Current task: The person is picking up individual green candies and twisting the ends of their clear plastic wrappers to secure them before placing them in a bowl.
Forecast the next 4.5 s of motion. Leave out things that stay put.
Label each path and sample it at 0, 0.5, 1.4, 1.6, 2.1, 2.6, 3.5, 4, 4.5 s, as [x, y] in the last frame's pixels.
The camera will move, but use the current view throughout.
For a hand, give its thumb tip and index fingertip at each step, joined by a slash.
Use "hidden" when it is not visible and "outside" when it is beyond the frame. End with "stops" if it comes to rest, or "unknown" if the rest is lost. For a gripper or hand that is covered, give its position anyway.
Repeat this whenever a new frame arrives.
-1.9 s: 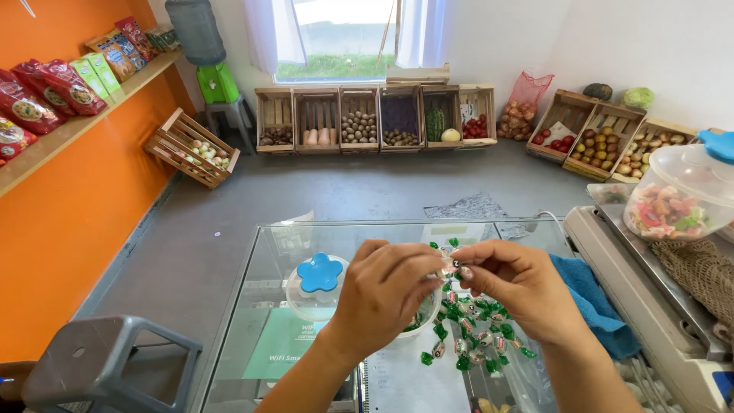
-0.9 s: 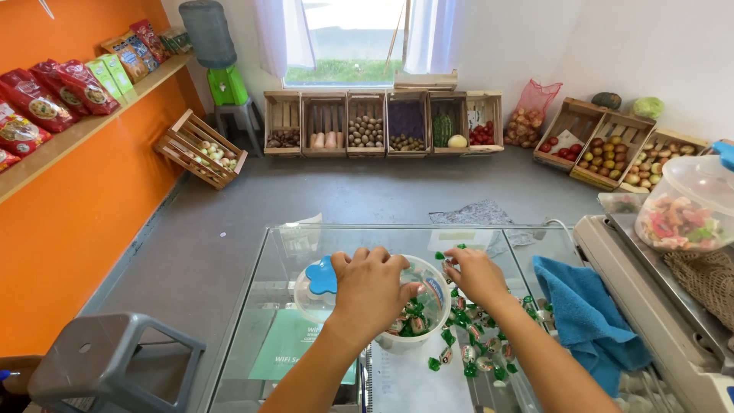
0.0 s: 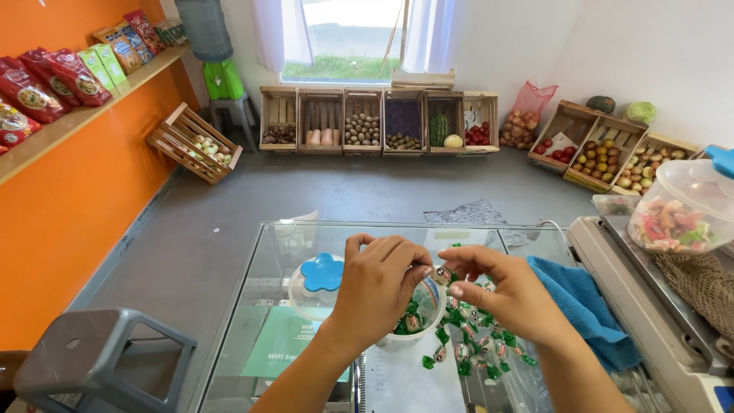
green wrapped candy: hidden hidden hidden hidden [462, 252] [441, 264] [436, 254] [447, 275] hidden
left hand: [427, 261]/[425, 266] [414, 259]/[424, 269] [440, 275]/[430, 262] [429, 273]/[428, 269] [416, 284]/[413, 268] [428, 271]/[424, 259] [422, 252]/[418, 250] [445, 267]/[440, 269] [405, 297]/[392, 296]
right hand: [449, 287]/[441, 256] [443, 273]/[436, 262] [455, 266]/[451, 270] [447, 260]/[443, 273] [458, 262]/[453, 245] [440, 279]/[437, 239] [456, 266]/[443, 269] [454, 267]/[448, 281] [465, 261]/[454, 244]

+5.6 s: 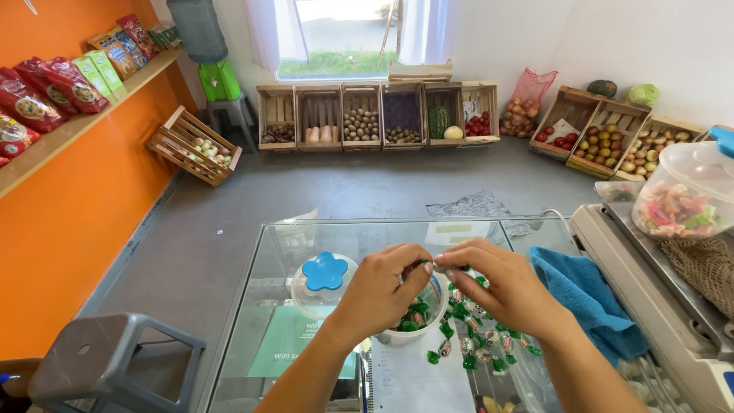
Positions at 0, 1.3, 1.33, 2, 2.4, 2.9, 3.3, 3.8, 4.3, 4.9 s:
left hand: [430, 264]/[431, 275] [433, 271]/[427, 274] [436, 274]/[427, 272] [446, 274]/[436, 273] [409, 294]/[403, 295] [414, 282]/[409, 268] [438, 277]/[433, 260] [431, 272]/[430, 280] [432, 261]/[440, 282] [445, 269]/[442, 267]
right hand: [450, 271]/[436, 262] [459, 270]/[445, 289] [459, 270]/[446, 290] [450, 277]/[462, 303] [466, 277]/[460, 270] [451, 277]/[443, 259] [444, 280]/[448, 244] [442, 281]/[442, 263] [460, 266]/[447, 262] [460, 263]/[454, 283]

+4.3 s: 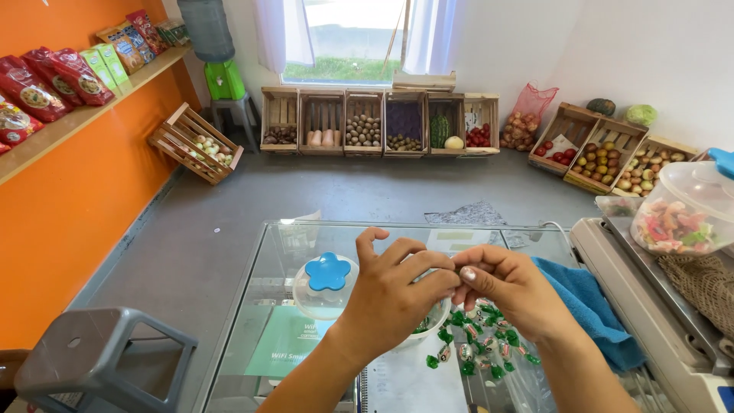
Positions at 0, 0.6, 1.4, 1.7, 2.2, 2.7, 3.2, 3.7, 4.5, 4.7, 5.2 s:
green wrapped candy: hidden hidden hidden [486, 285] [473, 275] [459, 286] [441, 270] [439, 270] hidden hidden hidden
left hand: [438, 265]/[446, 286] [450, 274]/[448, 271] [411, 288]/[400, 285] [412, 273]/[417, 268] [437, 288]/[432, 272] [451, 290]/[439, 287] [434, 259]/[431, 278] [436, 260]/[418, 266] [400, 284]/[406, 277] [388, 287]/[395, 283] [411, 315]/[400, 293]
right hand: [464, 271]/[450, 267] [464, 268]/[457, 288] [499, 283]/[488, 270] [501, 286]/[483, 283] [470, 282]/[473, 277] [455, 299]/[451, 287] [451, 286]/[452, 281] [457, 275]/[444, 269] [442, 328]/[445, 312] [445, 314]/[441, 306] [451, 293]/[435, 286]

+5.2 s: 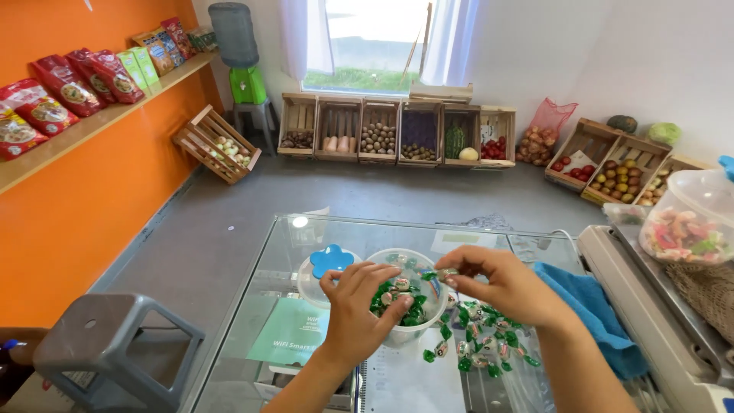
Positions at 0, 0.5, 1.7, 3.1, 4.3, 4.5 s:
green wrapped candy: [444, 275] [404, 294] [400, 285] hidden hidden hidden
left hand: [409, 297]/[399, 275] [398, 298]/[402, 300] [374, 279]/[371, 260] [409, 297]/[410, 299] [395, 291]/[391, 268] [395, 288]/[394, 273]
right hand: [448, 277]/[434, 271] [414, 305]/[422, 302] [407, 293]/[400, 283] [426, 310]/[420, 299] [424, 297]/[412, 296] [457, 276]/[449, 276]

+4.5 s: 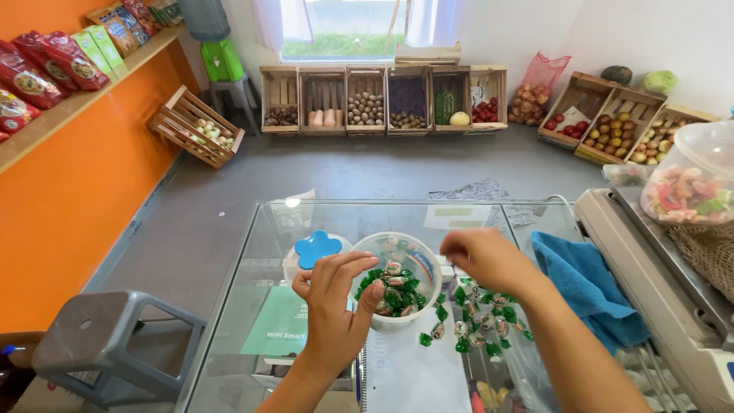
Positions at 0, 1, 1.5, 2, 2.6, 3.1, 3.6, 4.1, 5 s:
green wrapped candy: hidden [410, 280] [389, 287] [383, 285] [400, 299] [392, 288] [393, 290] [397, 299] hidden
left hand: [379, 283]/[378, 265] [398, 290]/[389, 273] [366, 281]/[378, 289] [369, 282]/[377, 290] [395, 299]/[395, 296] [385, 288]/[382, 291] [392, 313]/[365, 285] [391, 297]/[401, 289] [380, 283]/[381, 267]
right hand: [449, 258]/[440, 258] [413, 289]/[405, 270] [398, 295]/[391, 283] [391, 293]/[390, 281] [408, 286]/[408, 323] [399, 295]/[401, 289] [411, 295]/[416, 300] [407, 299]/[403, 302] [460, 250]/[453, 256]

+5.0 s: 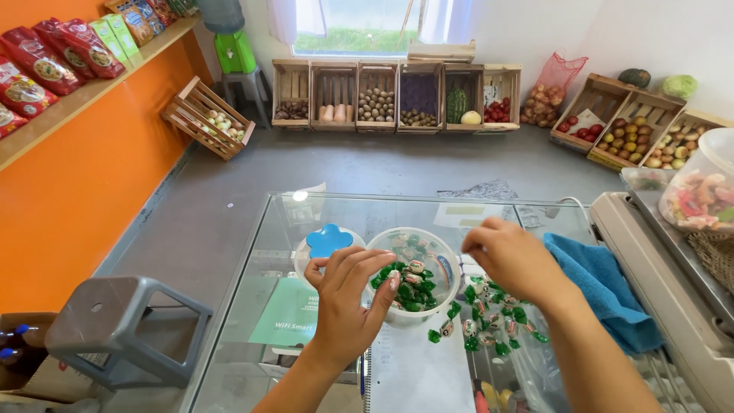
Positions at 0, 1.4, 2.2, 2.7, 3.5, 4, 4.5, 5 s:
green wrapped candy: hidden [407, 282] [420, 282] [412, 264] hidden hidden hidden hidden
green wrapped candy: hidden hidden hidden hidden hidden [454, 255] [437, 257] [411, 269]
left hand: [393, 277]/[394, 260] [399, 287]/[399, 296] [411, 285]/[413, 284] [399, 287]/[386, 248] [374, 294]/[397, 274] [376, 292]/[398, 276] [413, 285]/[406, 260] [405, 284]/[409, 276]
right hand: [471, 248]/[465, 253] [424, 295]/[411, 284] [426, 284]/[418, 276] [427, 267]/[420, 257] [430, 266]/[421, 243] [446, 265]/[440, 257] [437, 262]/[428, 253] [425, 277]/[411, 270]

